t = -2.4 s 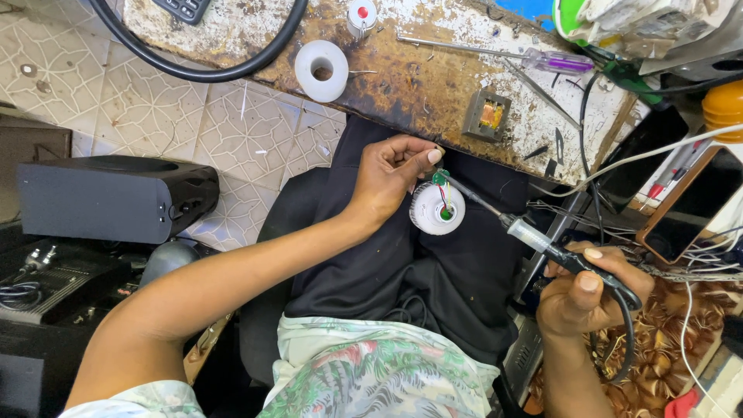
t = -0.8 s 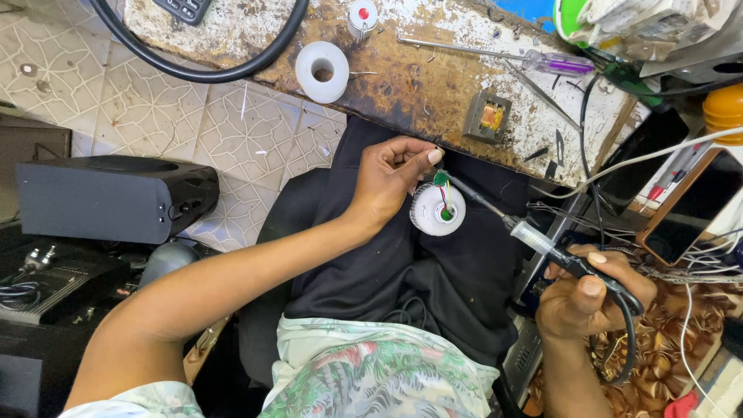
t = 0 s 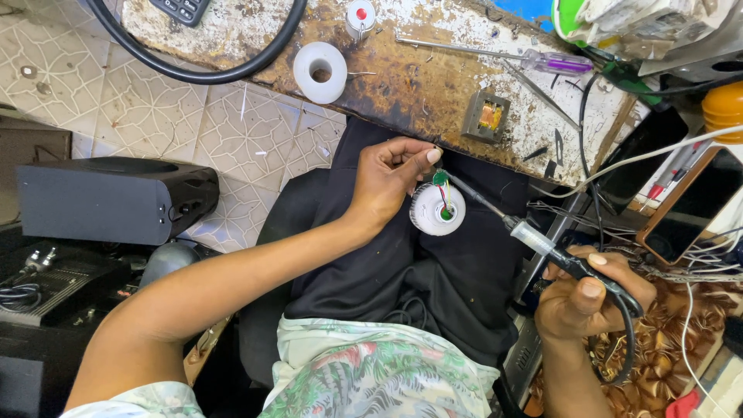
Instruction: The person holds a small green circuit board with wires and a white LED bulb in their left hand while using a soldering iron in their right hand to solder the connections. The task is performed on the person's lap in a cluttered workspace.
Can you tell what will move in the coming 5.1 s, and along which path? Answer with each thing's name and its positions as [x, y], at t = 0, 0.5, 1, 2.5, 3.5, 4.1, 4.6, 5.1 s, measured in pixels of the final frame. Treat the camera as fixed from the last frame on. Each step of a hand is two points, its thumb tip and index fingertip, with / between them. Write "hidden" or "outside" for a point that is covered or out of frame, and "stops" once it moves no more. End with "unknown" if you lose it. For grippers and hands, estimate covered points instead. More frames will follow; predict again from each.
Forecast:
right hand: [595, 283]/[604, 267] [592, 279]/[600, 264] [589, 276]/[598, 261] [600, 271]/[605, 257] [593, 271]/[599, 257] [588, 269]/[595, 257] [588, 270]/[595, 255] [598, 277]/[604, 262]

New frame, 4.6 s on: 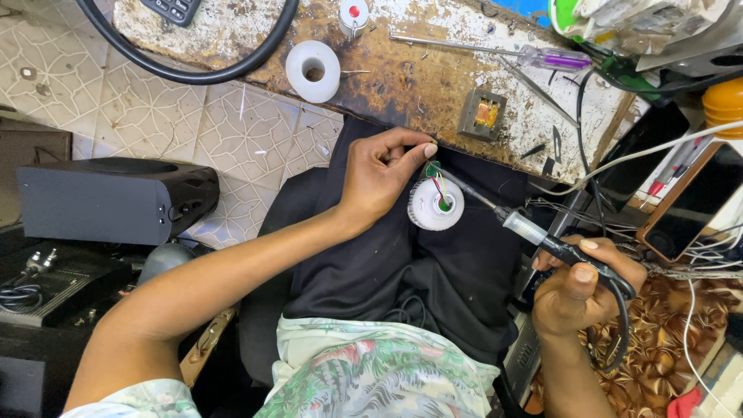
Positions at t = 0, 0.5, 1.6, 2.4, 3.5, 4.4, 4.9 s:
soldering iron with black handle: [526, 229] [533, 235] [535, 241] [529, 235] [535, 237] [529, 233] [524, 229]
white LED bulb with wired green circuit board: [435, 202] [441, 204] [443, 208] [439, 199] [435, 196] [449, 189] [448, 189]
left hand: [432, 147]/[432, 147] [441, 158]/[445, 153] [444, 155]/[439, 155] [443, 157]/[440, 158] [441, 159]/[441, 155] [440, 152]/[439, 150] [440, 152]/[439, 150]
right hand: [585, 267]/[592, 252] [596, 275]/[602, 259] [600, 281]/[607, 264] [592, 275]/[599, 258] [598, 282]/[605, 261] [589, 273]/[594, 255] [585, 271]/[589, 249]

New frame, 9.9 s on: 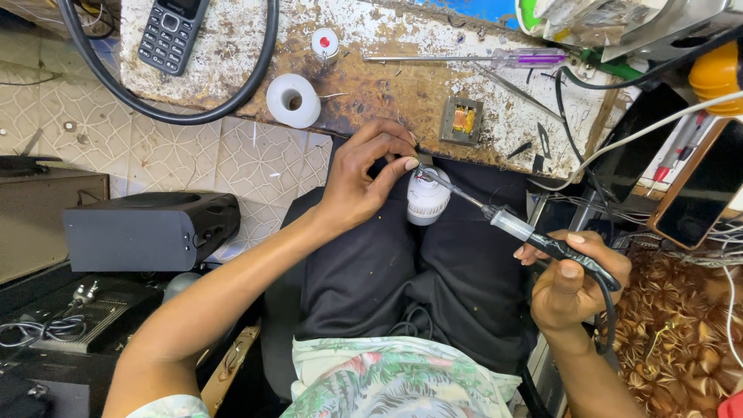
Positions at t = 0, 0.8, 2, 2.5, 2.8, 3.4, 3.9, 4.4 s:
soldering iron with black handle: [512, 225] [512, 225] [532, 227] [539, 228] [542, 229] [540, 237] [530, 239] [515, 236]
left hand: [413, 157]/[415, 159] [414, 156]/[413, 158] [417, 165]/[414, 164] [419, 167]/[411, 168] [424, 168]/[410, 168] [429, 156]/[418, 161] [431, 153]/[425, 138] [431, 147]/[422, 129]
right hand: [570, 262]/[579, 244] [571, 263]/[579, 243] [595, 268]/[602, 249] [602, 269]/[609, 250] [606, 271]/[613, 251] [605, 279]/[613, 258] [592, 282]/[602, 263] [569, 280]/[586, 265]

